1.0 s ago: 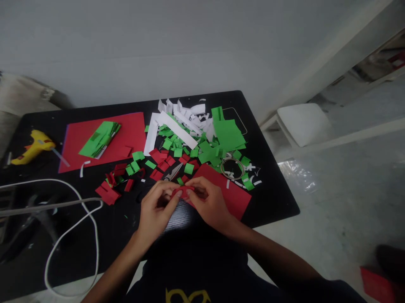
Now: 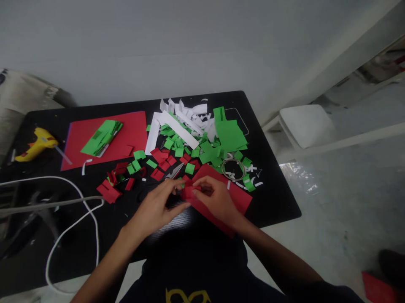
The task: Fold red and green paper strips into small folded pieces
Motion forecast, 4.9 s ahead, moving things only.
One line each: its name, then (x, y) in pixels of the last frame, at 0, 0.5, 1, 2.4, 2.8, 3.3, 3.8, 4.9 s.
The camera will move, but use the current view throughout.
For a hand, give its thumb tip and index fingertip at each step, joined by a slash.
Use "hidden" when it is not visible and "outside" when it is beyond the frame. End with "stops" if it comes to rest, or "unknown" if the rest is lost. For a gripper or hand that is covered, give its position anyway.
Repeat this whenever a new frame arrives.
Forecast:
folded red paper piece: (158, 175) (157, 173) (185, 189) hidden hidden hidden hidden hidden
folded red paper piece: (165, 166) (165, 166) (165, 166) (165, 166) (165, 166) (165, 166) (161, 164) (182, 190)
left hand: (184, 198)/(183, 184) (152, 173)/(154, 171) (181, 192)/(180, 197) (183, 194)/(186, 186) (188, 199)/(190, 189) (161, 167)/(159, 168) (157, 165)/(156, 167) (180, 188)/(178, 193)

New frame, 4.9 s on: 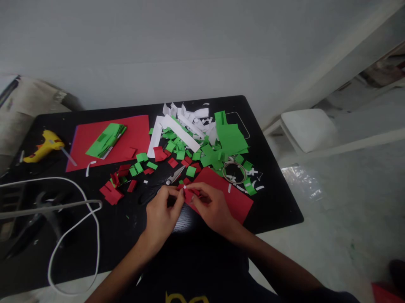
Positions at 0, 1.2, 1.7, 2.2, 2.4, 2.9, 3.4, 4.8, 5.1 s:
folded red paper piece: (160, 153) (160, 153) (160, 153) (155, 156) (157, 172) (181, 194) (177, 189) hidden hidden
left hand: (181, 191)/(179, 196) (188, 202)/(189, 191) (160, 164)/(160, 158) (154, 162)/(152, 158) (160, 174)/(163, 169) (183, 202)/(187, 202) (172, 184)/(173, 183) (188, 204)/(192, 191) (190, 205)/(192, 193)
right hand: (191, 195)/(187, 189) (192, 195)/(190, 192) (194, 191)/(195, 189) (192, 193)/(192, 191) (190, 195)/(190, 193) (191, 195)/(190, 193) (191, 198)/(188, 196) (193, 196)/(189, 192) (193, 198)/(191, 192)

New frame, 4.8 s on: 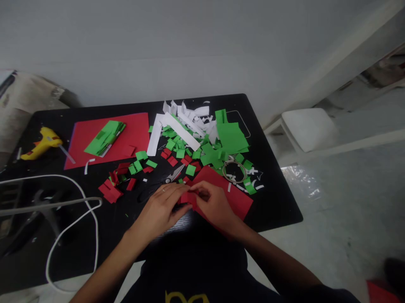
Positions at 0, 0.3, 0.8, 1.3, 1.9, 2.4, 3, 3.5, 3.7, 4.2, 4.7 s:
stack of folded red paper pieces: (187, 198) (189, 197) (185, 197) (189, 197) (185, 198) (192, 193) (202, 186) (199, 189) stops
folded red paper piece: (196, 166) (196, 166) (196, 166) (196, 166) (196, 166) (196, 166) (197, 165) (195, 186) (193, 188) hidden hidden
left hand: (188, 203)/(192, 190) (190, 204)/(191, 191) (186, 203)/(187, 195) (186, 201)/(189, 193) (186, 202)/(189, 191) (188, 201)/(194, 183) (198, 168)/(198, 168) (196, 188)/(196, 191) (198, 190)/(199, 191) (195, 196)/(198, 189) (193, 197)/(196, 194)
right hand: (192, 195)/(189, 191) (193, 196)/(191, 191) (193, 195)/(191, 193) (192, 197)/(191, 190) (192, 195)/(190, 192) (201, 189)/(202, 186) (207, 186)/(208, 183) (203, 186)/(203, 184) (201, 188)/(200, 184) (201, 189)/(202, 185) (201, 188)/(196, 186)

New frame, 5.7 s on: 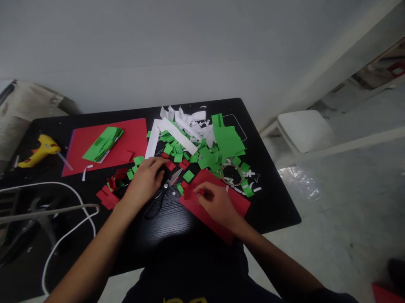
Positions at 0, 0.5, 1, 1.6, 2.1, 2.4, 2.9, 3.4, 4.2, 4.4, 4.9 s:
folded red paper piece: (170, 166) (168, 175) (173, 179) (187, 193) hidden hidden hidden hidden hidden hidden hidden
folded red paper piece: (165, 157) (165, 157) (165, 157) (165, 157) (165, 157) (165, 157) (165, 157) (165, 157) (185, 197) (183, 197) hidden
left hand: (165, 169)/(171, 163) (166, 170)/(169, 167) (167, 178)/(173, 180) (181, 197)/(192, 199) (187, 204)/(192, 199) (188, 205)/(192, 200) (190, 206)/(192, 199) (166, 161)/(163, 155) (186, 200)/(191, 193) stops
right hand: (199, 195)/(193, 193) (198, 195)/(192, 193) (195, 196)/(189, 194) (194, 196)/(190, 191) (191, 195)/(192, 196) (191, 199)/(194, 195) (193, 198)/(192, 193) (197, 195)/(195, 191) (194, 196)/(192, 190) (195, 197)/(190, 192) (188, 202)/(197, 200)

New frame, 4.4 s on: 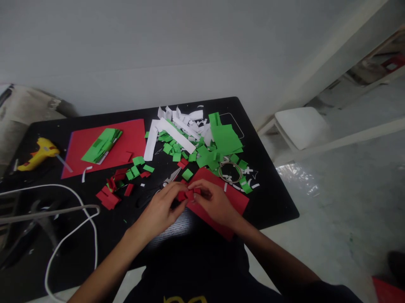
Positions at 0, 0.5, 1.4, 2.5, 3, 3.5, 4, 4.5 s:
left hand: (185, 199)/(190, 194) (184, 200)/(189, 194) (189, 198)/(188, 190) (179, 162)/(176, 162) (179, 165)/(180, 163) (178, 161)/(181, 156) (180, 160)/(186, 154) (182, 162)/(188, 157)
right hand: (194, 195)/(189, 190) (187, 200)/(196, 197) (193, 194)/(191, 191) (196, 193)/(194, 192) stops

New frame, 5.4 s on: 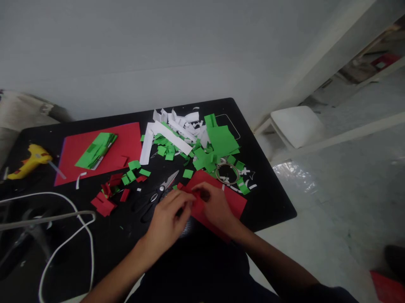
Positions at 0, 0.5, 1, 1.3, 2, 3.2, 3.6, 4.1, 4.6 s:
stack of folded red paper pieces: (192, 194) (189, 196) (185, 196) (183, 198) (185, 202) (189, 193) (189, 193) (187, 196) (186, 197)
left hand: (189, 201)/(195, 201) (184, 199)/(186, 198) (184, 199)/(183, 198) (186, 200)/(187, 197) (190, 209)/(186, 189) (189, 200)/(185, 199) (190, 201)/(186, 197) (189, 203)/(184, 201) (184, 205)/(178, 203)
right hand: (195, 198)/(191, 193) (193, 195)/(191, 192) (189, 196)/(188, 192) (185, 201)/(191, 199) (188, 200)/(192, 192) (191, 197)/(192, 195) (190, 198)/(195, 195) (190, 196)/(193, 190) (191, 199)/(191, 191)

